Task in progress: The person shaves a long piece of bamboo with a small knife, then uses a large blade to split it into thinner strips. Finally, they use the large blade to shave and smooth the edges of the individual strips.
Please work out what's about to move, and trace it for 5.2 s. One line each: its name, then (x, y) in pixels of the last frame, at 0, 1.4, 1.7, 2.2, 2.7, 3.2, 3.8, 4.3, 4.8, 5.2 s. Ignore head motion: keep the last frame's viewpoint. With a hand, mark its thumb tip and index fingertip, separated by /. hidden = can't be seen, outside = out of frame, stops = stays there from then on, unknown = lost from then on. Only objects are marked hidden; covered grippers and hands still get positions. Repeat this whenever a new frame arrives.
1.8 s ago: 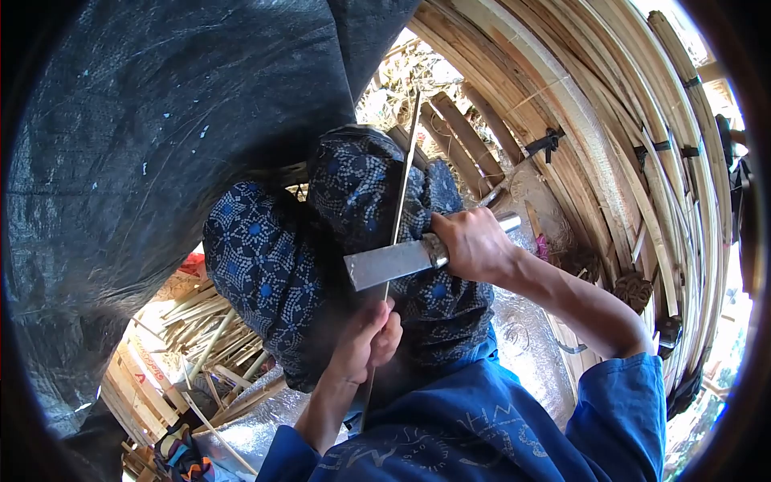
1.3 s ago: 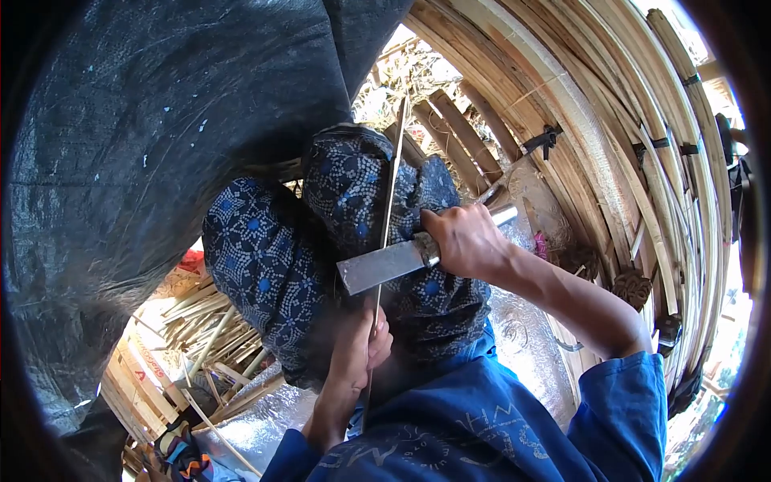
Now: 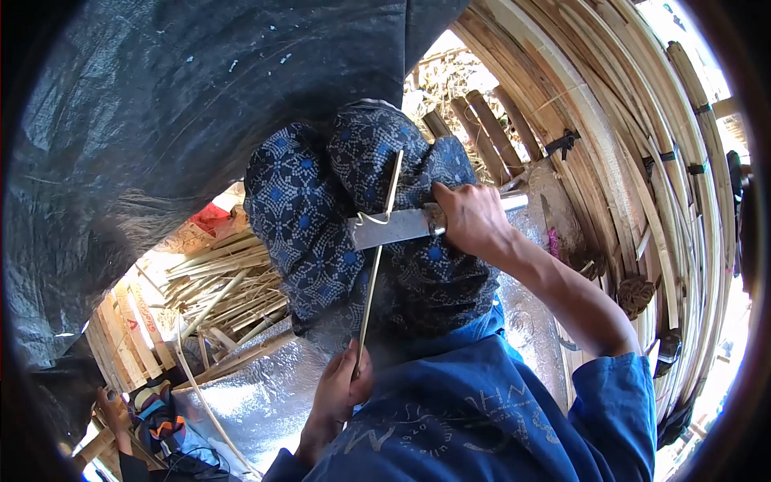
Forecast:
long pale bamboo strip: (371, 289) (405, 239) (407, 228) (404, 239) (393, 265) (388, 270) (385, 291) (384, 271) (384, 287) (365, 327)
broad steel knife with metal handle: (434, 219) (471, 192) (459, 198) (453, 195) (444, 195) (444, 209) (449, 196) (446, 221) (442, 204) (456, 196)
left hand: (345, 338)/(360, 365) (375, 282)/(381, 321) (382, 248)/(396, 291) (397, 281)/(393, 292) (385, 321)/(383, 331) (371, 318)/(380, 347) (369, 343)/(366, 351) (371, 315)/(365, 320) (366, 340)/(362, 344) (356, 382)/(353, 378)
right hand: (447, 202)/(446, 200) (479, 201)/(479, 193) (475, 208)/(470, 194) (469, 185)/(467, 184) (459, 183)/(459, 188) (460, 191)/(458, 194) (463, 186)/(459, 183) (459, 210)/(457, 206) (457, 192)/(458, 199) (469, 203)/(462, 188)

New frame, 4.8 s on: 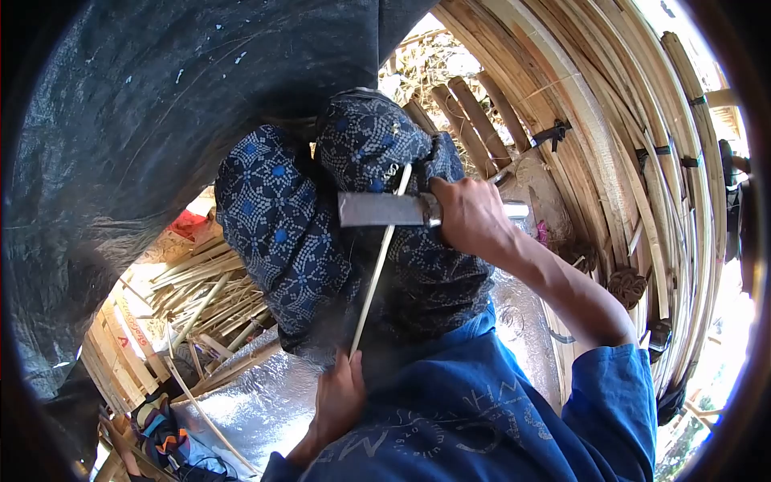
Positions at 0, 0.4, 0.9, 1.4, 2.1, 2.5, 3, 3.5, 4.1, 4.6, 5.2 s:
long pale bamboo strip: (370, 298) (353, 338) (346, 282) (375, 243) (359, 324) (375, 281) (387, 250) (384, 248) (372, 298) (389, 297) (378, 247)
broad steel knife with metal handle: (428, 210) (443, 200) (469, 194) (440, 187) (428, 174) (440, 194) (437, 187) (434, 191) (429, 179) (456, 174) (436, 184)
left hand: (356, 355)/(352, 357) (350, 395)/(347, 390) (334, 357)/(335, 356) (371, 274)/(365, 279) (351, 386)/(350, 387) (355, 322)/(366, 353) (367, 274)/(388, 303) (366, 279)/(370, 314) (355, 336)/(360, 368) (366, 340)/(363, 372) (368, 280)/(371, 311)
right hand: (444, 197)/(446, 203) (457, 207)/(449, 191) (454, 203)/(460, 194) (450, 192)/(454, 185) (438, 171)/(443, 180) (438, 200)/(441, 183) (445, 199)/(446, 185) (447, 192)/(446, 185) (436, 187)/(437, 184) (441, 183)/(445, 178) (450, 192)/(443, 181)

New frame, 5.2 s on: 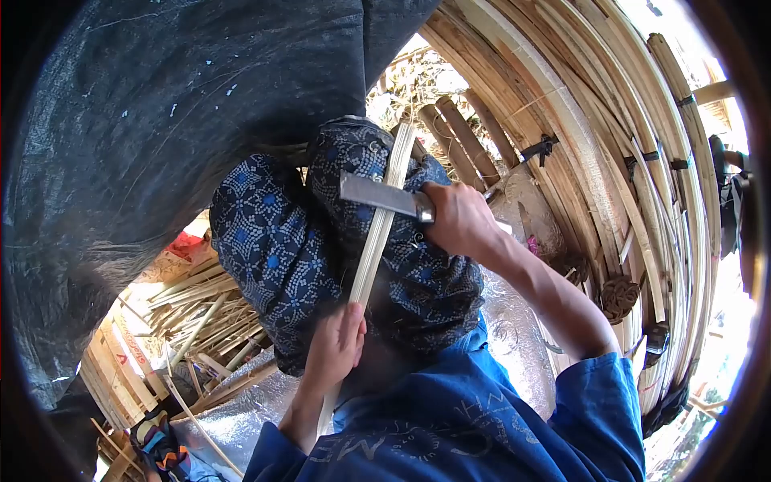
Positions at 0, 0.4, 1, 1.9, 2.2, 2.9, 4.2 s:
long pale bamboo strip: (366, 271) (355, 314) (365, 272) (358, 305) (365, 280) (381, 243) (388, 238)
broad steel knife with metal handle: (422, 207) (413, 208) (410, 212) (434, 198) (475, 185) (452, 113) (445, 97)
left hand: (357, 303)/(362, 333) (343, 359)/(348, 382) (359, 311)/(361, 325) (348, 339)/(350, 358) (361, 313)/(361, 325) (378, 262)/(375, 281) (388, 262)/(383, 275)
right hand: (435, 216)/(428, 204) (431, 207)/(428, 201) (429, 207)/(433, 213) (426, 206)/(427, 197) (447, 188)/(469, 175) (451, 92)/(460, 131) (438, 78)/(451, 112)

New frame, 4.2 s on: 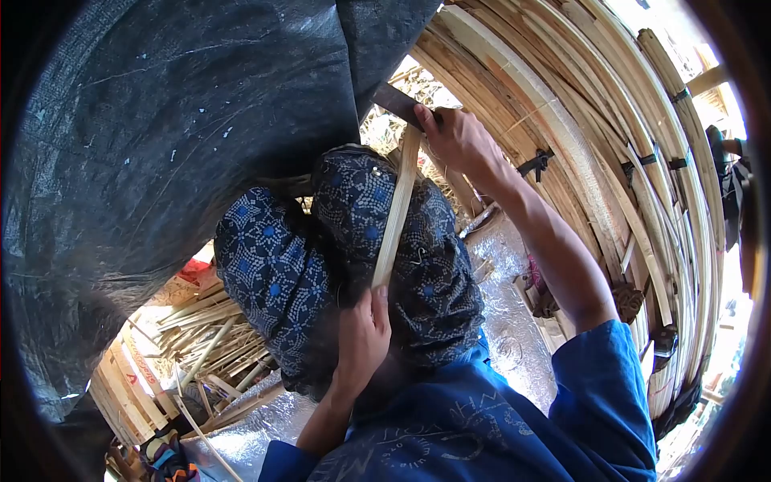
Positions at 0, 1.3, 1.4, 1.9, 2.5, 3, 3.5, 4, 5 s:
long pale bamboo strip: (384, 265) (387, 277) (388, 276) (386, 277) (388, 277) (388, 278) (388, 281) (390, 281) (365, 277)
broad steel knife with metal handle: (434, 123) (455, 173) (456, 173) (441, 176) (483, 139) (478, 146) (444, 177) (506, 123) (528, 253)
left hand: (384, 289)/(381, 301) (388, 295)/(383, 308) (388, 296)/(384, 308) (386, 297)/(382, 305) (385, 297)/(381, 314) (385, 298)/(382, 314) (385, 300)/(381, 314) (386, 302)/(380, 319) (379, 262)/(361, 278)
right hand: (424, 105)/(440, 137) (445, 163)/(460, 189) (446, 162)/(463, 192) (431, 162)/(444, 192) (470, 117)/(476, 147) (469, 120)/(460, 148) (431, 164)/(446, 191) (496, 97)/(484, 136) (540, 248)/(526, 238)

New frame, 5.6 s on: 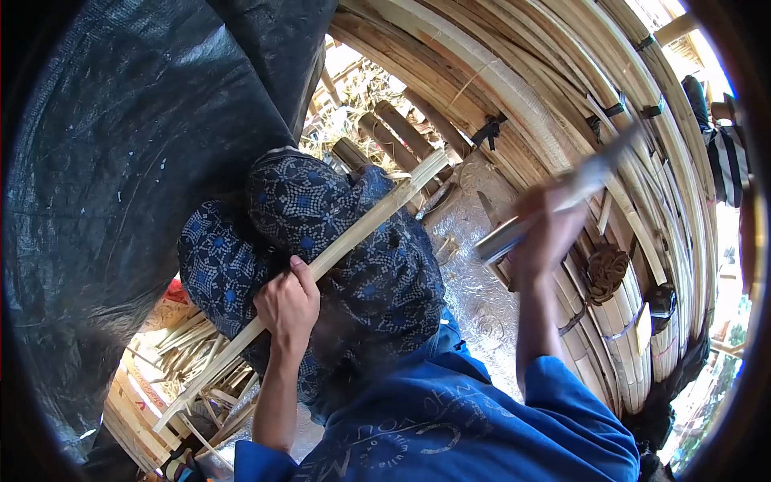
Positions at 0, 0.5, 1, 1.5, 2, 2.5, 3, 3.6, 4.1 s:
broad steel knife with metal handle: (566, 193) (534, 192) (429, 239) (438, 248) (459, 232) (529, 216) (578, 212) (427, 263) (452, 250)
right hand: (524, 202)/(532, 195) (494, 205)/(499, 202) (450, 241)/(457, 229) (466, 243)/(474, 230) (443, 274)/(450, 260) (505, 231)/(500, 228) (546, 220)/(545, 218) (447, 270)/(455, 255) (439, 287)/(443, 272)

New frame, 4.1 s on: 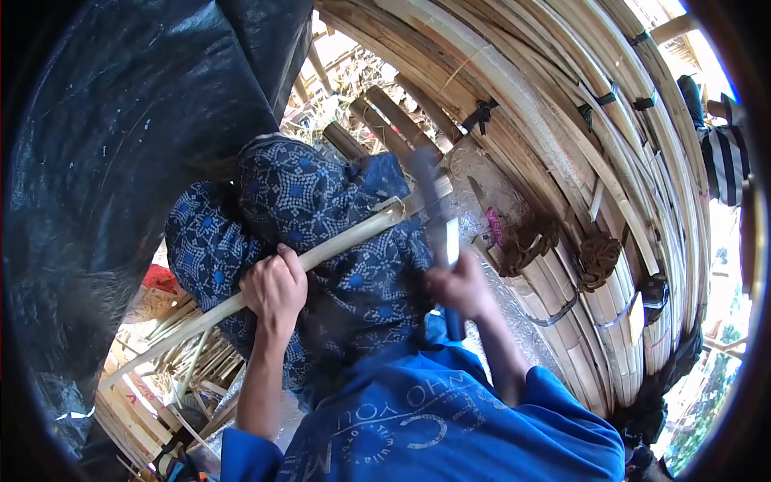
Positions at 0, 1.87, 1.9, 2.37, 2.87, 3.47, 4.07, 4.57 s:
long pale bamboo strip: (289, 270) (277, 284) (275, 283) (281, 281) (291, 275) (308, 272) stops
broad steel knife with metal handle: (442, 231) (389, 272) (386, 272) (539, 207) (462, 220) (456, 174) (426, 144) (411, 161)
left hand: (280, 243)/(283, 272) (282, 248)/(284, 278) (282, 249)/(285, 279) (288, 249)/(285, 277) (328, 248)/(300, 276) (322, 248)/(316, 270) (328, 251)/(321, 273) (329, 254)/(324, 277)
right hand: (429, 269)/(432, 254) (417, 288)/(413, 274) (391, 312)/(387, 288) (545, 207)/(521, 211) (470, 208)/(457, 216) (458, 151)/(449, 162) (418, 126)/(426, 150) (399, 154)/(412, 174)

